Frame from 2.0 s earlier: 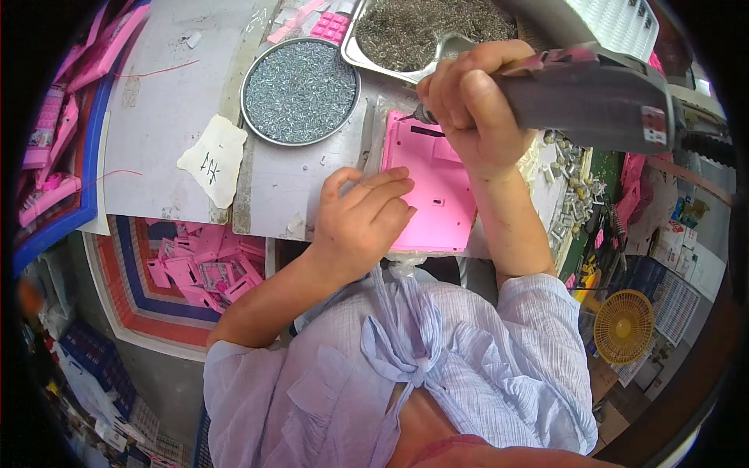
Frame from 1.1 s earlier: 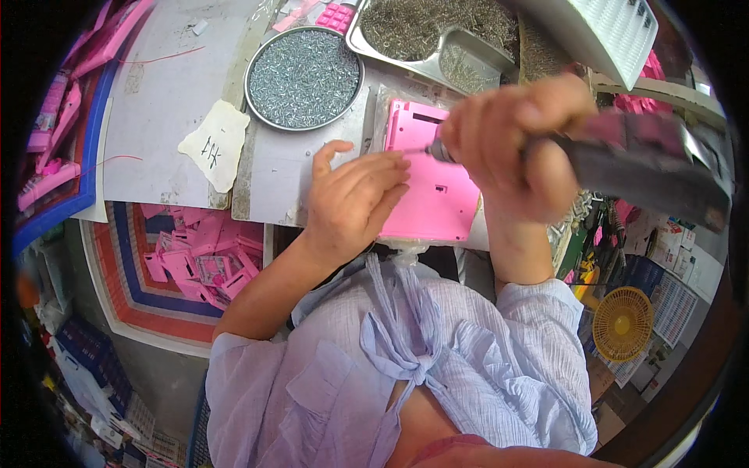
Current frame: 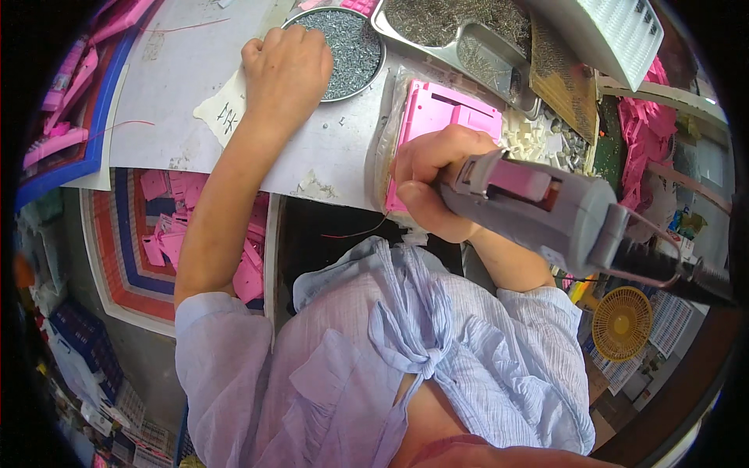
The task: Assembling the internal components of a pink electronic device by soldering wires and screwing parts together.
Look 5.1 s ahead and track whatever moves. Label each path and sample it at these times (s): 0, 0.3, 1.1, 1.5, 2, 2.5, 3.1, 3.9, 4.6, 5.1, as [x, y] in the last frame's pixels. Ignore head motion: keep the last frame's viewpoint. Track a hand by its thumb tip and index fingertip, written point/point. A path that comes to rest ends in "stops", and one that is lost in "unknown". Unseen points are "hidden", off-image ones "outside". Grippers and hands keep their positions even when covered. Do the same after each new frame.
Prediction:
grey electric screwdriver: [536, 207] [597, 211] [560, 263] [514, 284] [618, 216] [629, 236] [665, 261] [657, 205] [680, 121] [680, 121]
closed pink toy device: [442, 143] [442, 143] [448, 154] [454, 156] [464, 154] [461, 153] [328, 174] hidden hidden hidden
left hand: [325, 51]/[316, 52] [357, 92]/[348, 86] [387, 199]/[414, 181] [385, 190]/[414, 178] [440, 184]/[469, 168] [438, 186]/[462, 168] [279, 171]/[250, 142] unknown
right hand: [397, 182]/[417, 173] [498, 205]/[492, 155] [453, 252]/[464, 213] [405, 238]/[425, 226] [560, 178]/[562, 169] [560, 187]/[556, 194] [647, 244]/[650, 223] [624, 190]/[614, 160] [601, 185]/[612, 141] [481, 154]/[469, 152]

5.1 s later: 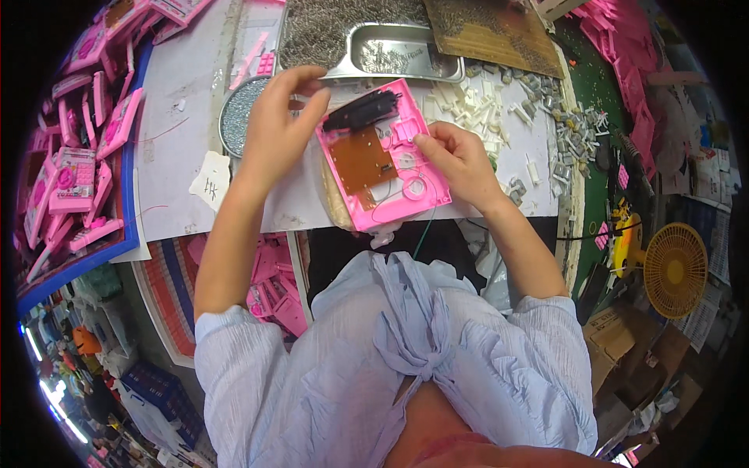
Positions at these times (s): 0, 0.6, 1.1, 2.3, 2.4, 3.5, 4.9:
left hand: [330, 105]/[331, 85] [325, 227]/[339, 211] [375, 207]/[380, 193] [398, 211]/[397, 200] [401, 210]/[398, 201] [397, 222]/[406, 208] [364, 273]/[366, 265]
right hand: [413, 142]/[410, 144] [433, 189]/[426, 163] [418, 190]/[410, 181] [447, 165]/[438, 159] [455, 150]/[444, 148] [430, 214]/[429, 205] [355, 234]/[352, 216]

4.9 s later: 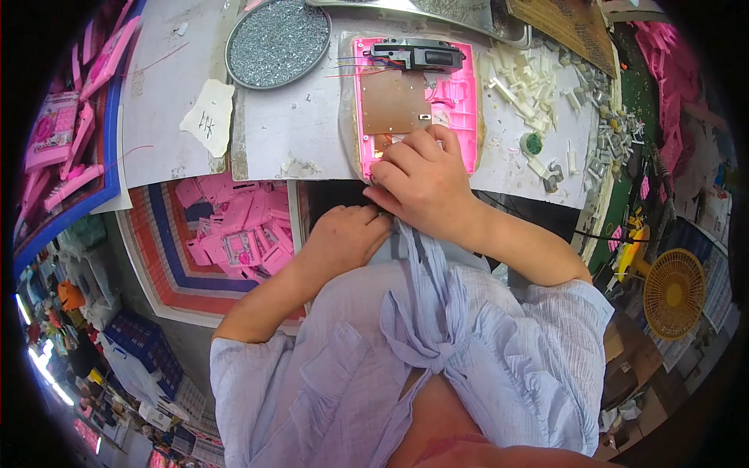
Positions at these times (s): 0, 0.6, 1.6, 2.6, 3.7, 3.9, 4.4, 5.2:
white plastic latch: hidden hidden hidden hidden [550, 148] [542, 152] [539, 154] [538, 163]
left hand: [379, 235]/[382, 227] [372, 190]/[370, 176] [371, 188]/[368, 174] [362, 189]/[365, 171] outside outside outside outside

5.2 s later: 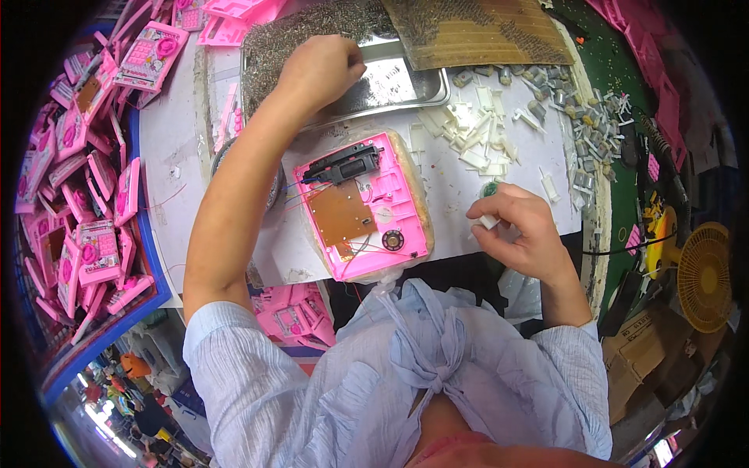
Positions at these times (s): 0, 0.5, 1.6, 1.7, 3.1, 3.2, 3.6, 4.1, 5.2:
white plastic latch: [489, 221] [476, 131] [439, 197] [434, 222] [458, 245] [461, 244] [459, 253] [468, 249] [468, 247]
small metal spring: hidden hidden [386, 240] [388, 244] [424, 253] [427, 253] [426, 264] [436, 259] [436, 256]
left hand: [359, 67]/[350, 59] [354, 56]/[349, 43] [394, 245]/[384, 236] [399, 249]/[391, 241] [379, 201]/[371, 194] [384, 205]/[374, 199] [373, 212]/[371, 210] [379, 213]/[372, 205] [401, 223]/[398, 211]
right hand: [480, 230]/[474, 215] [468, 127]/[450, 136] [423, 203]/[403, 186] [425, 217]/[405, 198] [464, 259]/[450, 228] [467, 260]/[455, 229] [463, 267]/[453, 236] [470, 267]/[460, 234] [471, 264]/[463, 230]

